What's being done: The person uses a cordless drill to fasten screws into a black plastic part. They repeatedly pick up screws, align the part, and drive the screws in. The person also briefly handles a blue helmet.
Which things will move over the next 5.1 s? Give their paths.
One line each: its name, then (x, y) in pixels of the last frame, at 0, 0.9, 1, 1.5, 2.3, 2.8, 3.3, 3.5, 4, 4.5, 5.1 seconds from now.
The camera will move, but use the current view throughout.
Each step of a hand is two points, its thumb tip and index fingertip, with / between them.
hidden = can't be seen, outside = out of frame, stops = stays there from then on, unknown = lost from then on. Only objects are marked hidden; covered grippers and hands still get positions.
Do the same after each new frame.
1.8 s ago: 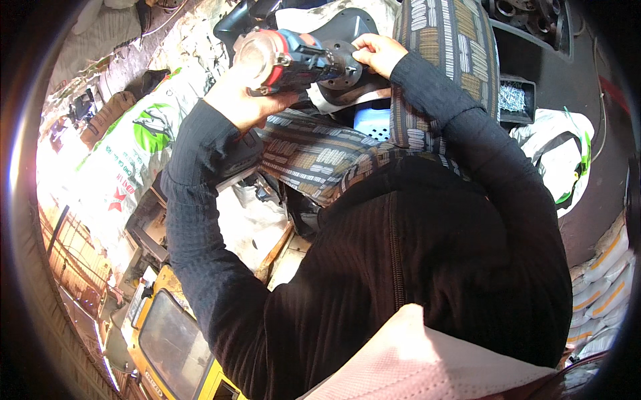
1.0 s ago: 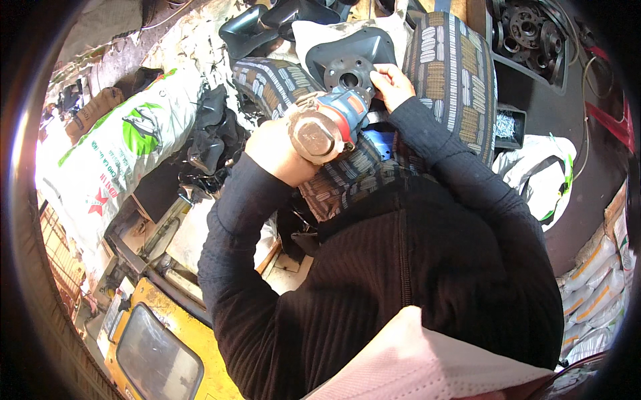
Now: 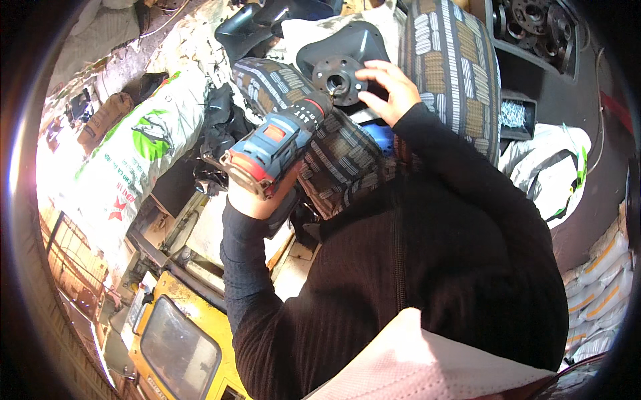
blue and red cordless drill: (275, 145) (294, 129) (296, 129) (290, 112) (317, 90) (315, 87) (314, 141) (320, 144) (302, 124) (317, 180) (335, 188)
left hand: (297, 166)/(293, 145) (306, 156)/(300, 130) (306, 156)/(299, 130) (300, 146)/(294, 119) (305, 125)/(307, 96) (302, 118)/(305, 97) (300, 158)/(313, 132) (313, 157)/(318, 126) (315, 150)/(308, 123) (321, 199)/(308, 177) (343, 201)/(319, 176)
right hand: (364, 89)/(363, 73) (358, 93)/(363, 87) (357, 93)/(363, 88) (355, 90)/(361, 84) (354, 68)/(360, 70) (354, 68)/(360, 70) (353, 67)/(359, 70) (352, 68)/(361, 73) (343, 61)/(351, 61) (503, 105)/(509, 93) (506, 107)/(510, 100)

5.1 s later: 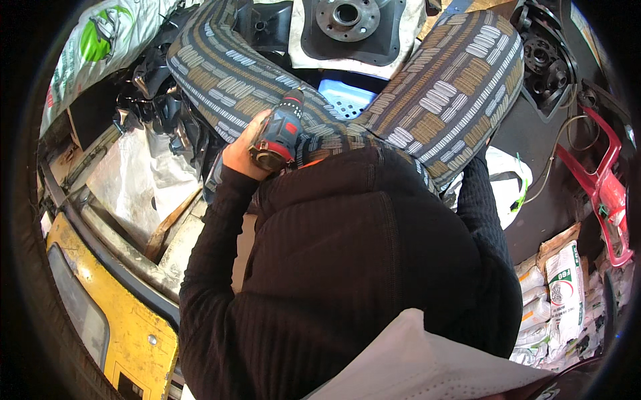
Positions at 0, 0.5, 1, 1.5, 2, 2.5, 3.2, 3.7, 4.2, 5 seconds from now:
blue and red cordless drill: (278, 132) (276, 129) (240, 137) (268, 126) (240, 90) (238, 94) (245, 94) (266, 106) (269, 83) (272, 37)
handful of small silver screws: hidden (478, 131) (471, 116) (433, 55) (383, 41) (363, 46) (358, 44) (344, 53) (334, 63) hidden
left hand: (282, 152)/(266, 112) (282, 147)/(268, 106) (262, 159)/(263, 139) (285, 153)/(291, 118) (267, 119)/(268, 93) (262, 120)/(257, 92) (263, 119)/(257, 87) (272, 117)/(254, 79) (277, 115)/(256, 74) (271, 72)/(259, 38)
right hand: (465, 125)/(470, 121) (487, 129)/(483, 123) (525, 140)/(522, 140) (452, 51)/(446, 36) (395, 30)/(363, 19) (370, 32)/(352, 22) (361, 14)/(336, 12) (346, 28)/(327, 29) (330, 42)/(313, 44) (343, 37)/(331, 49)

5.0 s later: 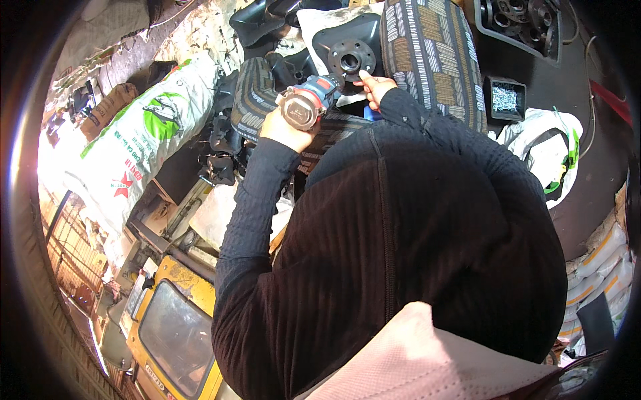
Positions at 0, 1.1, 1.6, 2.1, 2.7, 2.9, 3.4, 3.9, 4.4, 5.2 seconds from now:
blue and red cordless drill: (309, 100) (312, 151) (310, 151) (300, 142) (314, 73) (316, 67) (322, 65) (314, 129) (339, 155) (339, 155)
black plastic base with round flange: (349, 54) (348, 53) (348, 53) (348, 53) (350, 49) (348, 50) (350, 53) (350, 43) outside outside
left hand: (318, 125)/(300, 102) (332, 166)/(315, 138) (330, 167)/(318, 142) (318, 156)/(310, 134) (322, 92)/(307, 70) (321, 87)/(308, 67) (323, 93)/(310, 71) (328, 135)/(305, 105) (278, 137)/(273, 124) (322, 55)/(314, 55)
right hand: (358, 72)/(355, 84) (367, 90)/(359, 80) (366, 91)/(354, 80) (361, 92)/(356, 84) (359, 68)/(357, 82) (354, 65)/(356, 81) (355, 71)/(356, 87) (363, 54)/(366, 65) outside (469, 4)/(457, 2)

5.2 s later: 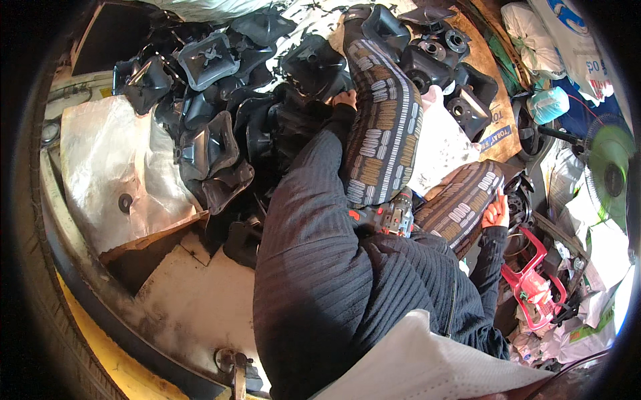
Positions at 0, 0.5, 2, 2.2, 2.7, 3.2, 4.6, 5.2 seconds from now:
blue and red cordless drill: (389, 216) (389, 216) (389, 216) (389, 216) (389, 216) (389, 216) (435, 221) (437, 220)
black plastic square base: hidden (297, 68) (443, 144) (437, 150) (437, 161) (438, 141) (450, 148) (450, 148)
black round flange with holes: hidden hidden hidden hidden (463, 174) (436, 156) (443, 160) (443, 160)
left hand: (353, 99)/(346, 92) (302, 86)/(289, 77) (427, 143)/(439, 137) (422, 150)/(435, 146) (446, 143)/(442, 130) (431, 148)/(428, 125) (417, 233)/(430, 216) (418, 233)/(433, 210)
right hand: (507, 197)/(499, 188) (506, 193)/(499, 185) (502, 219)/(501, 225) (497, 219)/(496, 223) (473, 187)/(464, 183) (440, 156)/(440, 154) (461, 195)/(460, 177) (452, 185)/(452, 173)

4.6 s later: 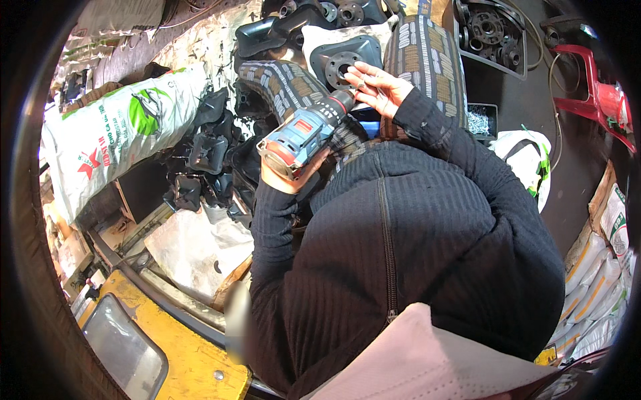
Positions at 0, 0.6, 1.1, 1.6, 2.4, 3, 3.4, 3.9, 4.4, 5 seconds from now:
blue and red cordless drill: (302, 135) (298, 135) (301, 129) (283, 96) (273, 77) (271, 69) (266, 72) (267, 72) (279, 74) (290, 75)
black round flange with holes: (343, 70) (343, 70) (343, 70) (343, 76) (334, 76) (331, 70) (330, 71) (329, 71) (337, 76) (339, 78)
left hand: (325, 152)/(316, 131) (324, 151)/(312, 125) (320, 142)/(312, 115) (302, 111)/(285, 89) (295, 98)/(282, 84) (293, 87)/(286, 75) (286, 91)/(279, 80) (286, 90)/(279, 77) (294, 95)/(282, 72) (305, 93)/(289, 69)
right hand: (368, 78)/(356, 67) (360, 79)/(354, 70) (367, 75)/(356, 72) (356, 71)/(366, 69) (343, 63)/(348, 67) (342, 56)/(346, 61) (340, 57)/(344, 63) (340, 55)/(344, 62) (347, 67)/(355, 72) (348, 69)/(359, 73)

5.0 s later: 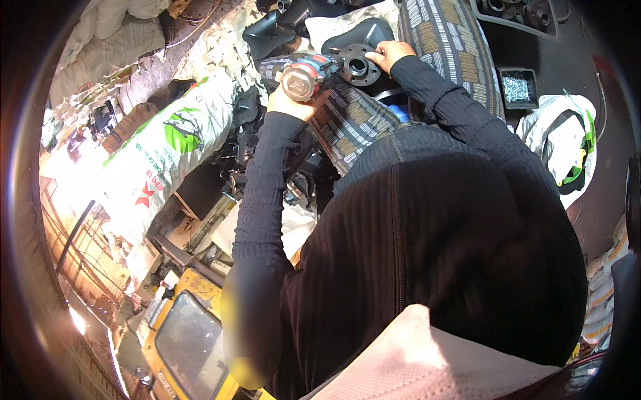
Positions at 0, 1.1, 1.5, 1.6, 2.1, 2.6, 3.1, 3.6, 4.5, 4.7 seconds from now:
blue and red cordless drill: (306, 77) (304, 64) (329, 129) (361, 138) (380, 128) (376, 123) (376, 123) (375, 127) (334, 149) (331, 144)
black plastic square base: (359, 45) (352, 46) (349, 50) (350, 49) (350, 49) (346, 46) (345, 42) (341, 74) stops
black round flange with holes: (359, 65) (359, 63) (358, 63) (358, 63) (360, 61) (363, 60) (363, 59) (348, 74) stops
left hand: (325, 97)/(303, 74) (317, 88)/(302, 68) (327, 149)/(326, 128) (352, 151)/(349, 121) (363, 148)/(365, 112) (379, 79)/(356, 37) (381, 78)/(355, 36) (361, 152)/(353, 120) (350, 164)/(345, 148) (349, 161)/(340, 138)
right hand: (364, 55)/(378, 55) (353, 40)/(364, 43) (348, 40)/(364, 43) (349, 39)/(363, 41) (375, 29)/(373, 32) (370, 29)/(371, 36) (368, 31)/(371, 38) (411, 35)/(394, 29) (383, 59)/(364, 56) (379, 60)/(362, 59)

